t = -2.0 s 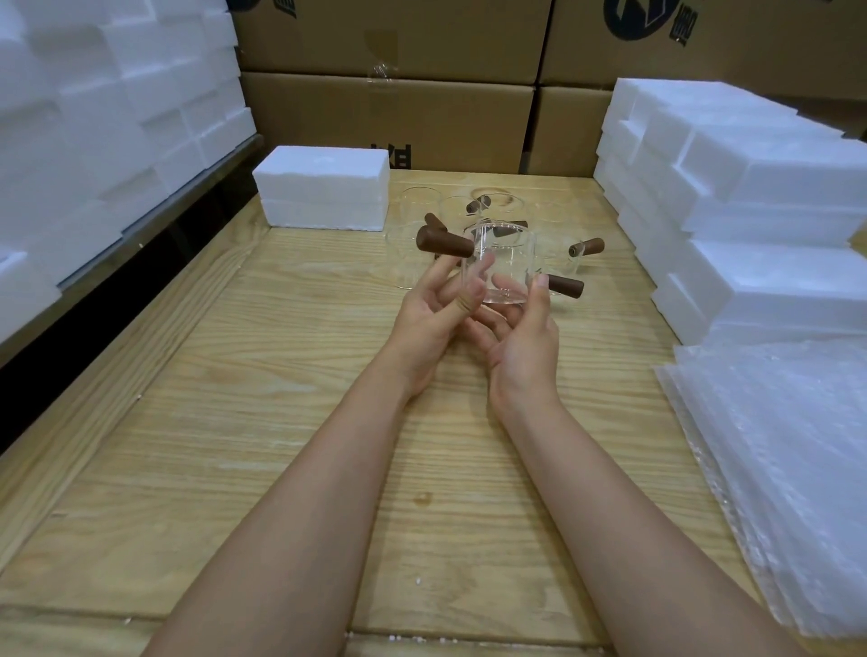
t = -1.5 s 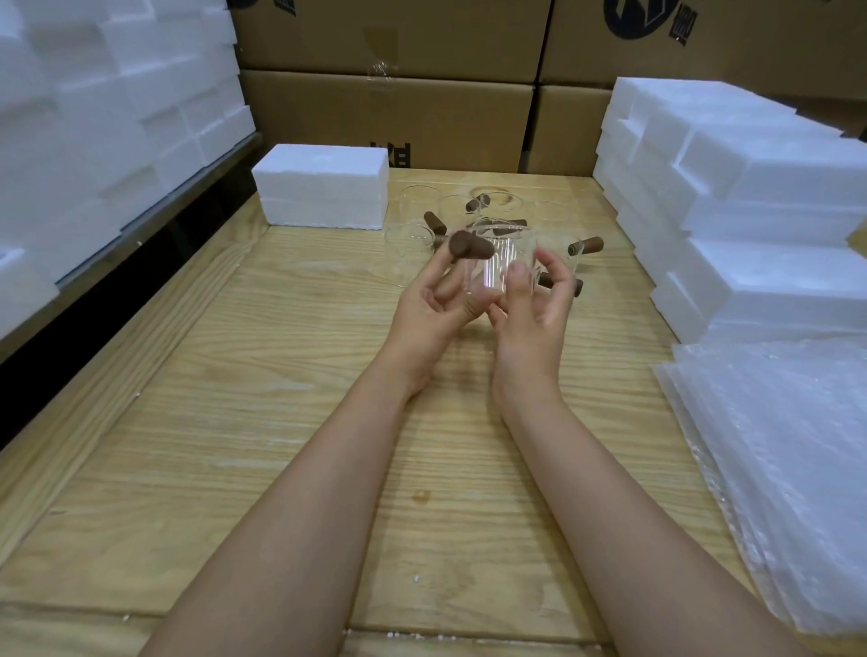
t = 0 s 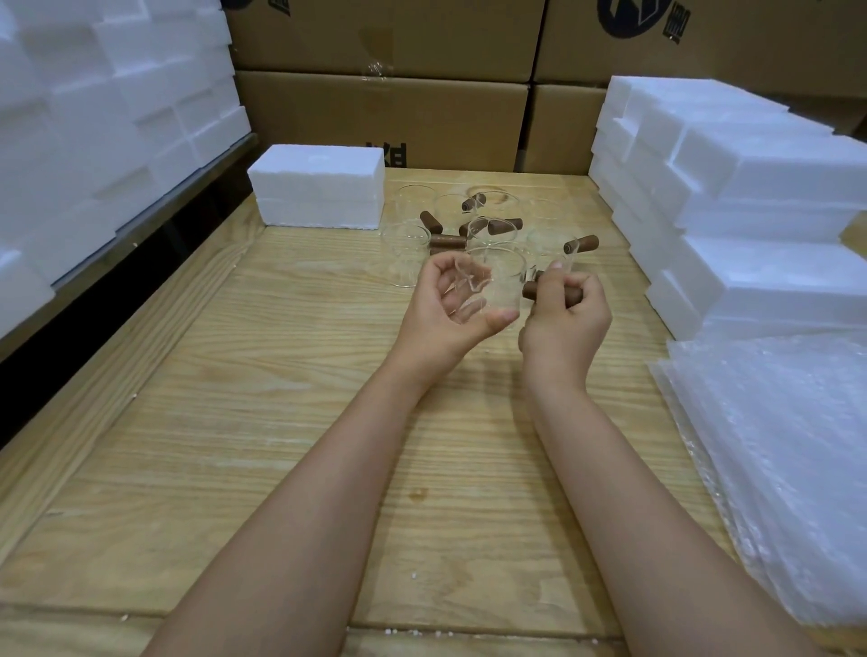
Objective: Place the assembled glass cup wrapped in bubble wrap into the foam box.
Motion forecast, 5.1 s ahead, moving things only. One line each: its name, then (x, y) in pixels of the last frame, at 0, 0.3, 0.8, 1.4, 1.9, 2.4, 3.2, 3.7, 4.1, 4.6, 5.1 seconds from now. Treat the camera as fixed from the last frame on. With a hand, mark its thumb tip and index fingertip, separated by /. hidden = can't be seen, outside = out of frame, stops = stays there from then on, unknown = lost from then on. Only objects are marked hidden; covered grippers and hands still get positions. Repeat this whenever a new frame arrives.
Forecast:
glass cup with wooden handle: (493, 284) (492, 288) (459, 290) (444, 294) (425, 285) (454, 285) (485, 276) (479, 286) (478, 293) (477, 284) (486, 292)
left hand: (505, 318)/(472, 271) (506, 310)/(472, 267) (464, 261)/(475, 257) (435, 256)/(458, 250) (411, 247)/(440, 240) (449, 266)/(461, 267) (503, 317)/(462, 243) (498, 311)/(459, 254) (479, 291)/(466, 281) (513, 322)/(473, 250) (510, 332)/(477, 256)
right hand: (556, 259)/(544, 285) (556, 262)/(544, 289) (481, 274)/(497, 275) (481, 268)/(455, 274) (443, 279)/(431, 262) (488, 275)/(487, 279) (562, 279)/(528, 291) (526, 255)/(532, 270) (540, 258)/(534, 278) (536, 270)/(527, 288) (538, 283)/(538, 280)

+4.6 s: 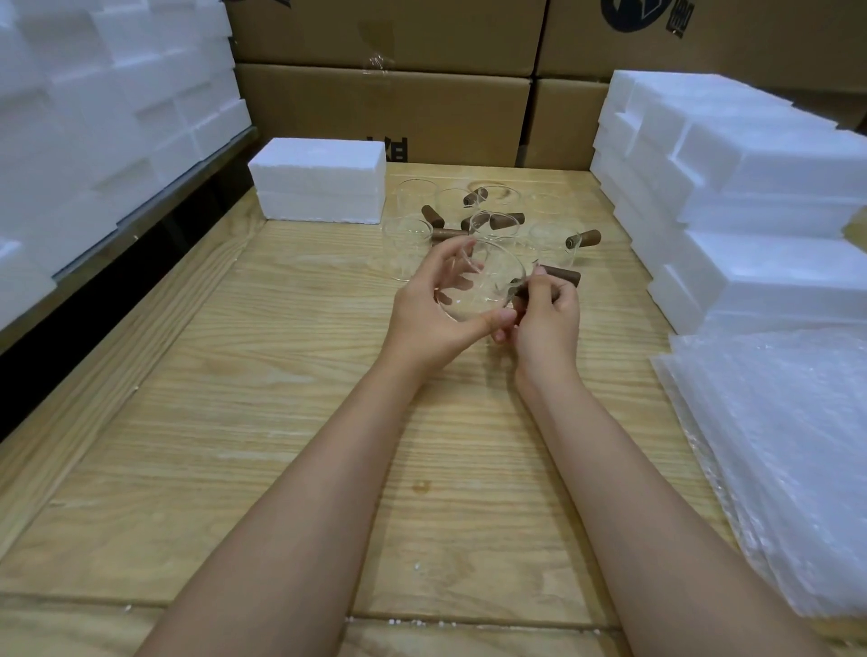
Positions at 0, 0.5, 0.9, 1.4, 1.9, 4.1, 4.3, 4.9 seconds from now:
glass cup with wooden handle: (480, 278) (489, 286) (476, 285) (492, 278) (483, 283) (484, 317) (483, 317) (489, 327)
bubble wrap bag: (788, 454) (788, 454) (788, 454) (788, 454) (788, 454) hidden hidden (529, 272)
left hand: (515, 315)/(476, 243) (512, 326)/(480, 250) (506, 318)/(465, 251) (519, 323)/(480, 243) (515, 323)/(471, 253) (508, 351)/(470, 290) (512, 349)/(468, 279) (470, 272)/(443, 238)
right hand: (539, 264)/(530, 282) (541, 277)/(541, 274) (537, 266)/(539, 267) stops

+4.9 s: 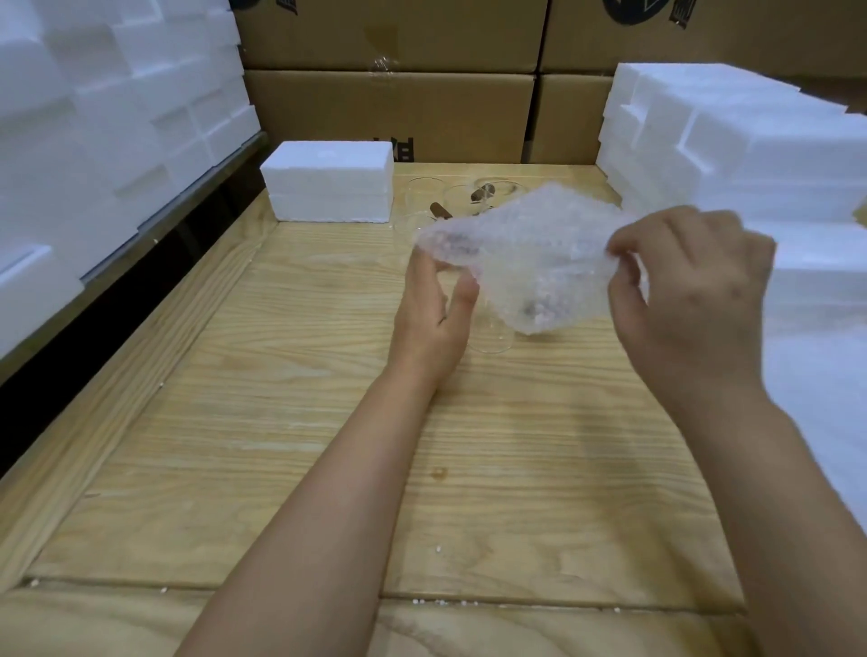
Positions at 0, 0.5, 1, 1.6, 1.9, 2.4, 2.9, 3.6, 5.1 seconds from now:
glass cup with wooden handle: (493, 317) (493, 317) (493, 317) (493, 317) (493, 317) (497, 320) (520, 335) (573, 254) (557, 290)
bubble wrap bag: (542, 257) (569, 290) (615, 267) (609, 278) (595, 235) (545, 225) (548, 245) (605, 248) (591, 272)
left hand: (483, 262)/(453, 231) (496, 266)/(491, 254) (501, 279)/(551, 273) (516, 240)/(542, 205) (517, 228)/(508, 162) (500, 213)/(479, 151) (474, 235)/(487, 179) (508, 262)/(580, 194) (562, 297)/(544, 263)
right hand: (649, 255)/(627, 248) (670, 266)/(658, 255) (711, 257)/(716, 249) (582, 348)/(569, 367) (571, 331)/(568, 338) (542, 315)/(551, 300) (581, 323)/(570, 314) (631, 274)/(636, 255) (578, 304)/(581, 312)

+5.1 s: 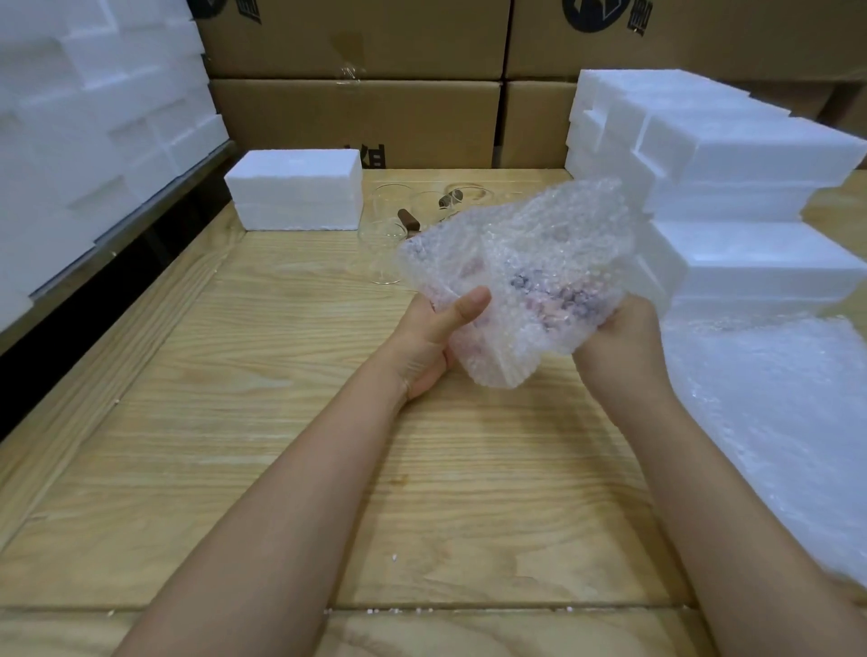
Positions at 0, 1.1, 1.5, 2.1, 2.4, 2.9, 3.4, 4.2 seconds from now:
glass cup with wooden handle: (501, 295) (485, 313) (472, 312) (471, 282) (485, 300) (474, 328) (491, 333) (488, 333)
bubble wrap bag: (526, 278) (516, 290) (525, 283) (509, 226) (513, 239) (474, 292) (501, 311) (489, 330)
left hand: (507, 302)/(501, 268) (492, 269)/(497, 265) (479, 268)/(499, 260) (459, 282)/(466, 279) (428, 269)/(465, 291) (460, 324)/(473, 293) (503, 321)/(498, 297) (498, 337)/(501, 296)
right hand: (530, 308)/(533, 315) (508, 321)/(528, 356) (694, 264)/(637, 259) (540, 243)/(545, 249) (557, 256)/(565, 260) (483, 296)/(504, 294) (481, 309)/(483, 315) (486, 308)/(486, 272)

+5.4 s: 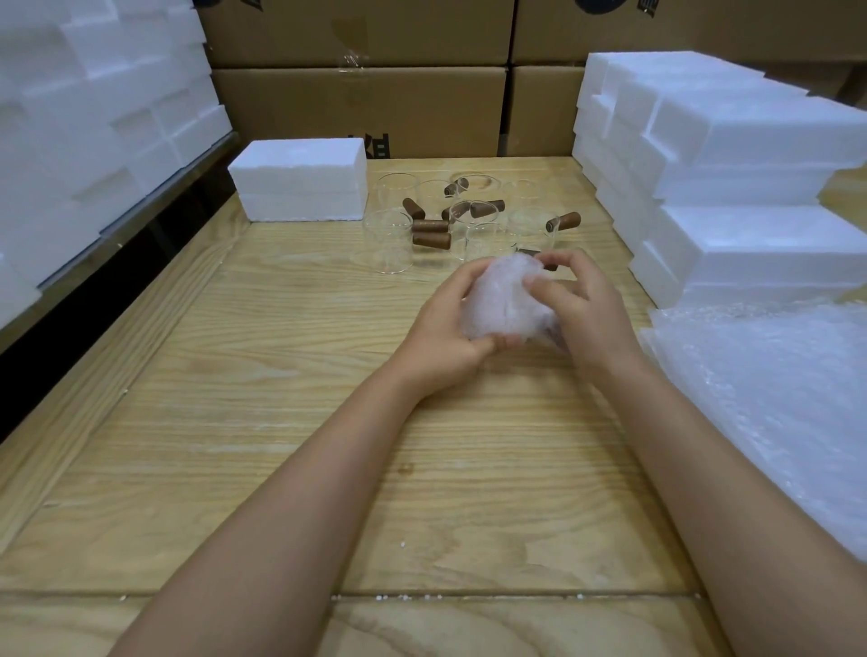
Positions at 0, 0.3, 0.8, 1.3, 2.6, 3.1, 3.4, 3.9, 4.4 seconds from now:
glass cup with wooden handle: (504, 306) (479, 279) (486, 276) (471, 280) (484, 289) stops
bubble wrap bag: (507, 301) (487, 279) (493, 277) (477, 281) (479, 293) stops
white foam box half: (756, 244) (756, 244) (756, 244) (756, 244) hidden hidden hidden (313, 217) (306, 264)
white foam box half: (742, 294) (742, 294) (742, 294) (742, 294) hidden hidden hidden (305, 286) (295, 330)
left hand: (523, 340)/(503, 271) (489, 286)/(467, 264) (468, 270)/(465, 274) (450, 304)/(445, 253) unknown

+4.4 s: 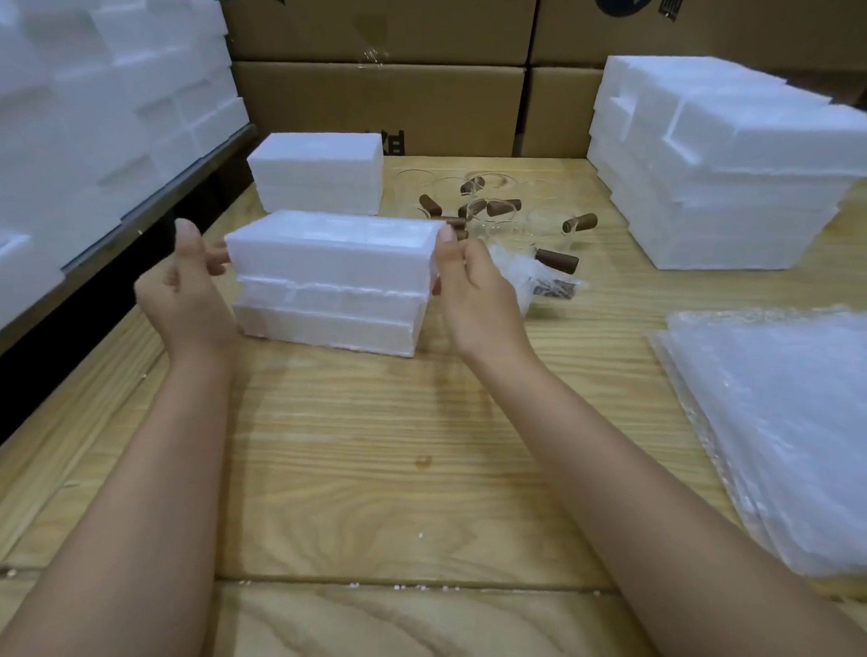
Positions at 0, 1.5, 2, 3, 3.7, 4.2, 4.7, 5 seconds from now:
glass cup with wooden handle: (512, 280) (503, 282) (506, 262) (509, 276) (508, 327) (498, 341) (492, 318) (490, 313)
bubble wrap bag: (522, 280) (508, 282) (510, 263) (512, 275) (511, 324) (502, 339) (496, 317) (494, 312)
white foam box half: (335, 253) (546, 377) (546, 377) (546, 377) (546, 377) (546, 377) (527, 351) (526, 350)
left hand: (177, 222)/(231, 257) (479, 269)/(479, 236) (459, 279)/(473, 228) (479, 235)/(446, 290) (503, 361)/(497, 298) (468, 366)/(468, 349) (453, 331)/(477, 293) (368, 257)/(325, 199)
right hand: (442, 224)/(432, 269) (554, 281)/(553, 284) (571, 271)/(580, 247) (584, 220)/(590, 286) (577, 300)/(565, 307) (552, 336)/(560, 328) (541, 318)/(546, 312) (545, 304)/(542, 293)

